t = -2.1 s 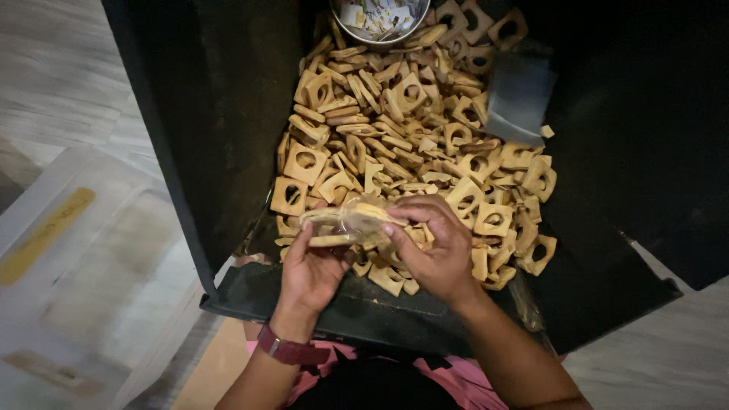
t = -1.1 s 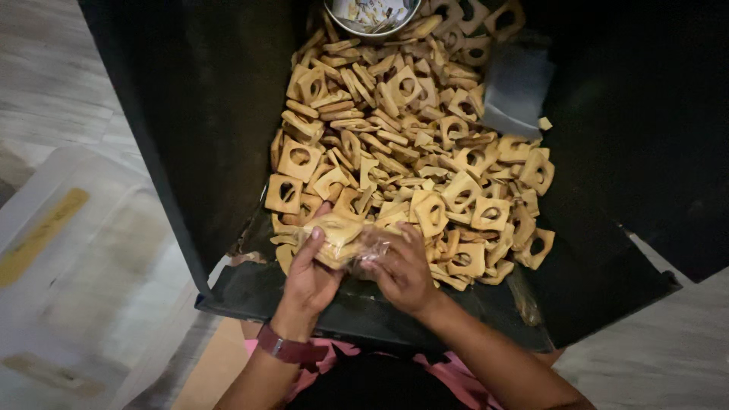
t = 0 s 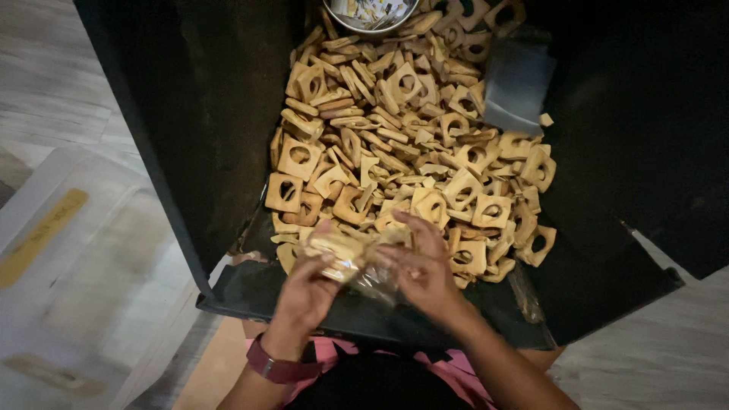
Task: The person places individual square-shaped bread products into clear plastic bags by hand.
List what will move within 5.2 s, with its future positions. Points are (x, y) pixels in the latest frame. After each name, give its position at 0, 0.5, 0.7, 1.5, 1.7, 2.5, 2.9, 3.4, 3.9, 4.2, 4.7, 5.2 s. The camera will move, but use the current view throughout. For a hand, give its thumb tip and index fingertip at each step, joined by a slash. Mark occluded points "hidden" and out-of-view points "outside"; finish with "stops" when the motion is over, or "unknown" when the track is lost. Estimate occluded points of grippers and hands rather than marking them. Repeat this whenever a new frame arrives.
clear plastic bag of square breads: (347, 260) (346, 245) (354, 253) (354, 255) (354, 257) (349, 254) (356, 251) (359, 251) (359, 253) (323, 226) (318, 213) (322, 198)
square bread with a hole: (420, 24) (420, 24) (420, 24) (420, 24) (420, 24) (420, 24) (420, 24) (420, 24) (420, 24) (420, 24) (427, 7) (423, 41)
left hand: (331, 256)/(328, 223) (319, 243)/(326, 219) (337, 251)/(340, 222) (338, 251)/(348, 223) (337, 259)/(344, 221) (334, 254)/(346, 220) (336, 244)/(348, 217) (342, 248)/(351, 213) (348, 258)/(349, 215) (297, 227)/(309, 196) (289, 210)/(307, 183) (291, 195)/(310, 172)
right hand: (389, 262)/(382, 251) (393, 271)/(384, 262) (390, 264)/(376, 248) (376, 260)/(382, 253) (372, 263)/(378, 255) (372, 260)/(374, 249) (373, 262)/(379, 246) (382, 262)/(386, 244) (382, 261)/(386, 244) (410, 173)/(406, 160) (410, 27)/(416, 40) (441, 46)/(439, 50)

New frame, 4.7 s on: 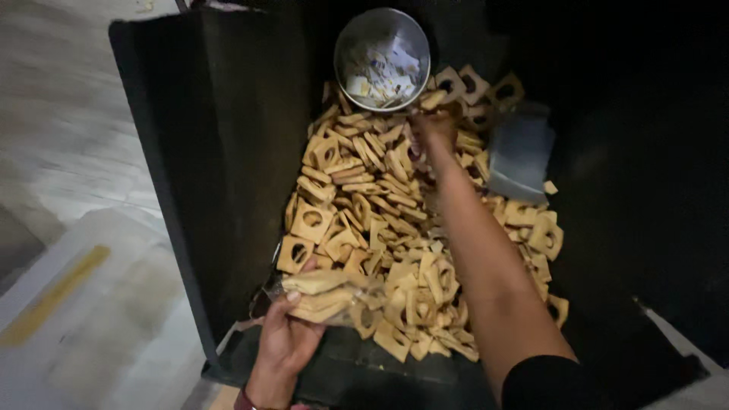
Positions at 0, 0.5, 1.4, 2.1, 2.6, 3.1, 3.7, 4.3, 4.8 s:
clear plastic bag of square breads: (325, 295) (329, 281) (353, 311) (365, 323) (365, 319) (364, 308) (378, 312) stops
square bread with a hole: (431, 101) (428, 138) (393, 369) (368, 339) hidden hidden hidden hidden hidden
left hand: (295, 294)/(314, 263) (299, 279)/(318, 252) (327, 304)/(338, 266) (360, 329)/(352, 278) (370, 335)/(348, 278) (351, 311)/(375, 304) (346, 307)/(365, 297) (358, 324)/(356, 289) (352, 313)/(350, 275)
right hand: (415, 114)/(421, 125) (444, 137)/(442, 139) (418, 338)/(412, 329) (398, 346)/(397, 338) (392, 346)/(382, 337) (414, 332)/(400, 308) (419, 314)/(412, 315) (420, 326)/(419, 324) (426, 331)/(427, 338)

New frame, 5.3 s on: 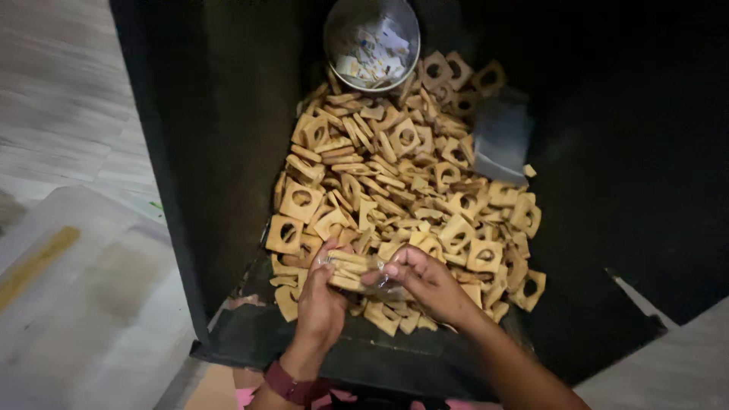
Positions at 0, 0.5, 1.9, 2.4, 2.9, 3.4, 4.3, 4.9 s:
clear plastic bag of square breads: (355, 272) (342, 233) (330, 228) (327, 228) (329, 229) (323, 233) (318, 234) (337, 244)
small white and yellow paper label: hidden hidden hidden (391, 42) (398, 151) (398, 141) (377, 191) (364, 221)
left hand: (328, 266)/(338, 239) (314, 239)/(318, 216) (312, 239)/(310, 226) (313, 239)/(315, 229) (308, 241)/(313, 229) (301, 244)/(308, 236) (299, 243)/(305, 234) (312, 260)/(316, 237)
right hand: (391, 267)/(390, 275) (373, 199)/(372, 212) (367, 48)/(370, 40) (394, 45)/(394, 44) (417, 151)/(413, 142) (419, 142)/(410, 136) (389, 10)/(393, 7) (388, 221)/(387, 214)

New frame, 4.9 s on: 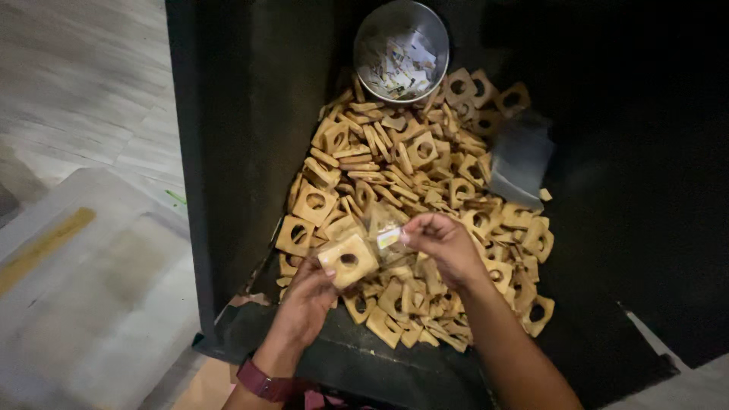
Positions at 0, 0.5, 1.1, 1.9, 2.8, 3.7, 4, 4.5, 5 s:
clear plastic bag of square breads: (354, 255) (363, 264) (366, 273) (366, 277) (104, 326) (163, 333) stops
small white and yellow paper label: (388, 237) (392, 251) (378, 277) (381, 275) hidden (176, 322) stops
clear plastic bag: hidden hidden hidden hidden (516, 162) (394, 322) (399, 339) (419, 354) (393, 358)
left hand: (329, 269)/(333, 245) (340, 278)/(341, 254) (345, 285)/(348, 263) (346, 295)/(348, 265) (90, 305)/(28, 296) (398, 338)/(396, 288) (393, 332)/(394, 317) (415, 327)/(412, 326) (409, 317)/(409, 331)
right hand: (407, 237)/(407, 230) (411, 251)/(409, 241) (398, 276)/(396, 271) (409, 280)/(397, 284) (513, 173)/(517, 174) (406, 309)/(389, 301) (400, 335)/(400, 314) (436, 323)/(425, 327) (448, 334)/(426, 336)

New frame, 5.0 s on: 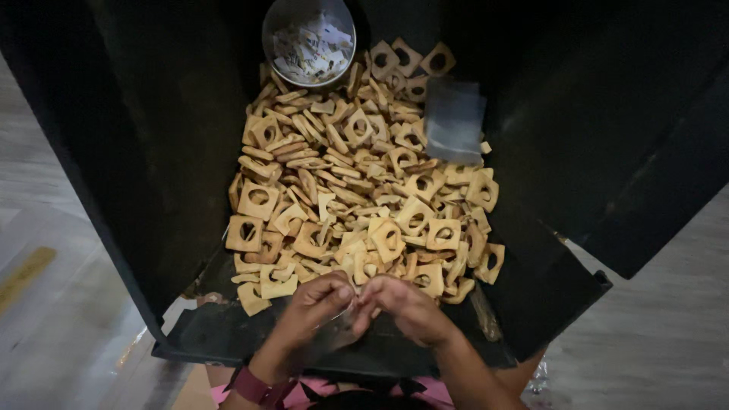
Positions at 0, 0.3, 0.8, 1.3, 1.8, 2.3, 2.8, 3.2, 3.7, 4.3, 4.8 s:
clear plastic bag: (336, 330) (324, 344) (356, 271) (245, 274) (231, 279) (242, 282) (243, 282) (250, 282) (252, 282) (297, 276) (322, 274)
pair of square breads with holes: hidden hidden hidden (416, 259) (406, 254) (354, 285) (368, 272) (363, 277) (358, 268) (367, 277) (370, 295)
left hand: (348, 288)/(352, 302) (343, 286)/(346, 298) (318, 262)/(326, 236) (247, 259)/(222, 234) (206, 260)/(218, 258) (219, 264)/(225, 264) (221, 265)/(224, 263) (231, 266)/(236, 263) (236, 266)/(239, 260) (271, 251)/(286, 246) (296, 256)/(297, 232)
right hand: (384, 297)/(367, 304) (353, 345)/(344, 344) (369, 271)/(372, 239) (409, 248)/(407, 235) (412, 252)/(416, 230) (363, 286)/(361, 267) (399, 272)/(395, 260) (371, 279)/(379, 277) (374, 261)/(380, 249) (366, 286)/(367, 258) (389, 282)/(374, 271)

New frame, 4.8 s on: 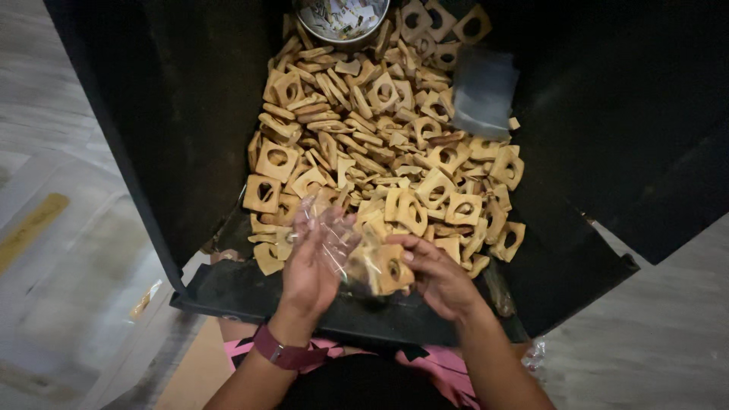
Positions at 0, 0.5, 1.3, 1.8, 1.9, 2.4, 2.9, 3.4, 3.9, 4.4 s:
clear plastic bag: (337, 244) (354, 238) (357, 246) (381, 252) (386, 249) (386, 263) (398, 265) (379, 264) (307, 226) (280, 220)
pair of square breads with holes: (385, 268) (386, 247) (363, 247) (382, 242) (385, 240) (381, 249) (389, 257) (373, 258) (298, 228) (276, 220)
left hand: (312, 223)/(313, 198) (349, 242)/(339, 202) (359, 245)/(352, 211) (410, 292)/(378, 247) (404, 287)/(384, 257) (373, 266)/(350, 226) (370, 247)/(383, 227) (364, 252)/(372, 226) (277, 218)/(295, 198) (245, 222)/(263, 204)
right hand: (406, 255)/(390, 244) (408, 243)/(408, 230) (389, 281)/(389, 262) (393, 271)/(397, 249) (398, 265)/(403, 247) (399, 271)/(404, 259) (411, 261)/(415, 264) (390, 267)/(395, 245) (353, 194)/(350, 186) (336, 209)/(334, 199)

